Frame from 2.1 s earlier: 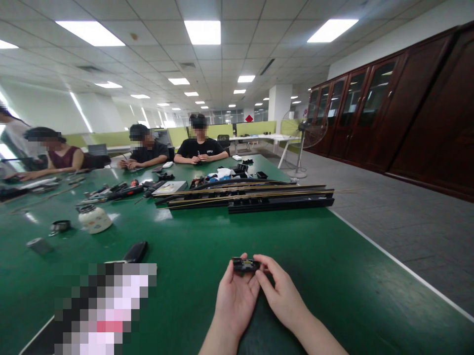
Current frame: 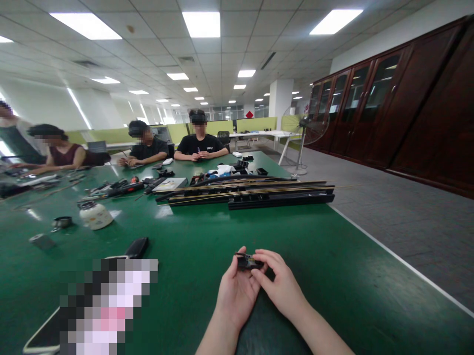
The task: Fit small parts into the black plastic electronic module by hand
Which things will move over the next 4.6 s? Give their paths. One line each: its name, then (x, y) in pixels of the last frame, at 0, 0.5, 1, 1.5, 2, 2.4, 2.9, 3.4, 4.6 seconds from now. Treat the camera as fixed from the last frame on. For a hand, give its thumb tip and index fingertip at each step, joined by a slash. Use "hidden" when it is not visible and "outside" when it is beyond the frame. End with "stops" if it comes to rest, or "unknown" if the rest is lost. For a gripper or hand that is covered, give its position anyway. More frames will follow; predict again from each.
small green circuit board: (252, 260) (253, 260) (259, 253) (266, 248) (271, 247) (275, 245) (275, 246) (274, 246) (251, 262)
right hand: (257, 271)/(252, 258) (258, 270)/(253, 261) (260, 260)/(260, 252) (269, 252)/(268, 247) (274, 249)/(273, 243) (278, 248)/(276, 243) (279, 247)/(277, 243) (276, 247)/(275, 244) (259, 277)/(248, 263)

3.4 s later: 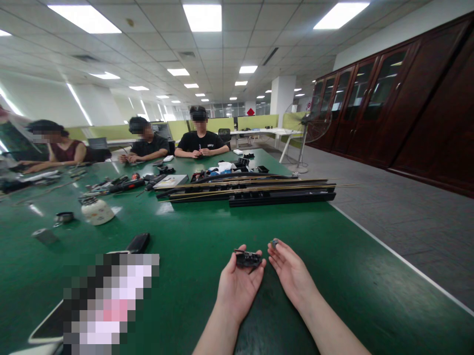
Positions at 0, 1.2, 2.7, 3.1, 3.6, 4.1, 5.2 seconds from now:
black plastic electronic module: (249, 259) (251, 262) (247, 269) stops
small green circuit board: (275, 243) (252, 258) (250, 267) (251, 269) (249, 266) (256, 261) (267, 248)
left hand: (238, 252)/(246, 246) (241, 254)/(250, 251) (241, 275)/(241, 257) (243, 280)/(244, 264) (244, 281)/(245, 263) (243, 279)/(244, 262) (243, 280)/(243, 259)
right hand: (277, 244)/(276, 241) (259, 273)/(249, 259) (257, 279)/(251, 259) (256, 279)/(249, 268) (256, 277)/(250, 270) (259, 266)/(255, 258) (270, 248)/(267, 243)

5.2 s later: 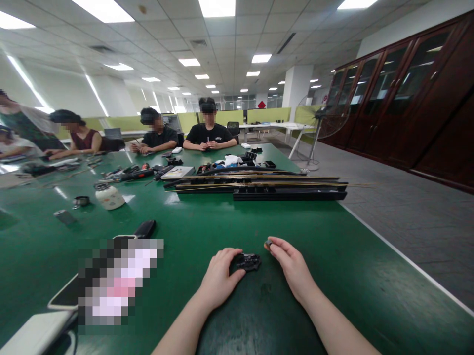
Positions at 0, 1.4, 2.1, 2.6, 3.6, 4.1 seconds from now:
small green circuit board: (267, 244) (258, 250) (249, 261) (251, 262) (250, 264) (247, 260)
right hand: (270, 243)/(268, 239) (260, 256)/(257, 246) (253, 272)/(247, 264) (258, 271)/(251, 250) (260, 268)/(252, 251) (267, 268)/(254, 247)

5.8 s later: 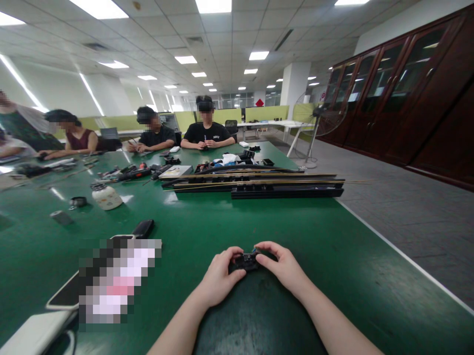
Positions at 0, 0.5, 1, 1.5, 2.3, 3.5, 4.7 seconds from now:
small green circuit board: (255, 251) (261, 245) (264, 242) (265, 240) (265, 240) (256, 249) (248, 257)
right hand: (257, 256)/(255, 247) (262, 249)/(262, 243) (265, 245)/(265, 241) (267, 241)/(265, 239) (268, 241)/(265, 239) (258, 254)/(256, 246) (255, 266)/(252, 245)

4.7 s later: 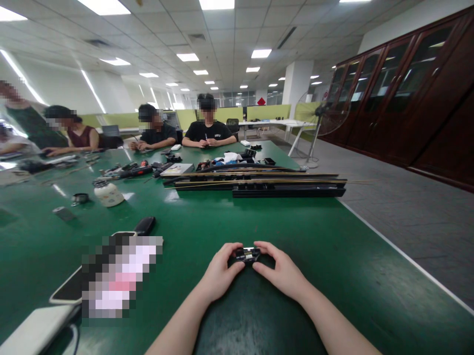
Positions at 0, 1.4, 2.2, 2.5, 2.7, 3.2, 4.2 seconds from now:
small green circuit board: (249, 255) (248, 256) (248, 258) (251, 257) (254, 254) (261, 245) (266, 239)
right hand: (256, 265)/(254, 244) (257, 261)/(253, 246) (254, 270)/(251, 261) (255, 263)/(253, 254) (257, 258)/(254, 251) (263, 250)/(261, 245) (269, 241)/(266, 240)

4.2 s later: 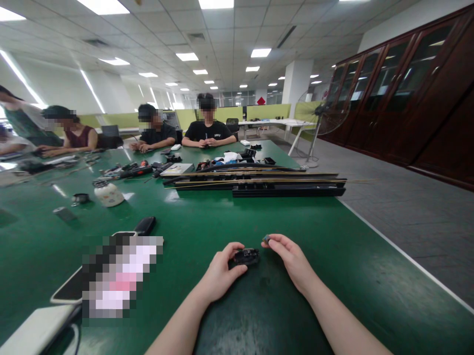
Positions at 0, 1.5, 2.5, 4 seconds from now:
small green circuit board: (266, 239) (251, 252) stops
left hand: (245, 269)/(245, 249) (245, 269)/(245, 249) (244, 263)/(244, 247) (242, 259)/(243, 246)
right hand: (269, 240)/(266, 239) (256, 259)/(252, 249) (258, 260)/(254, 245) (258, 255)/(254, 248)

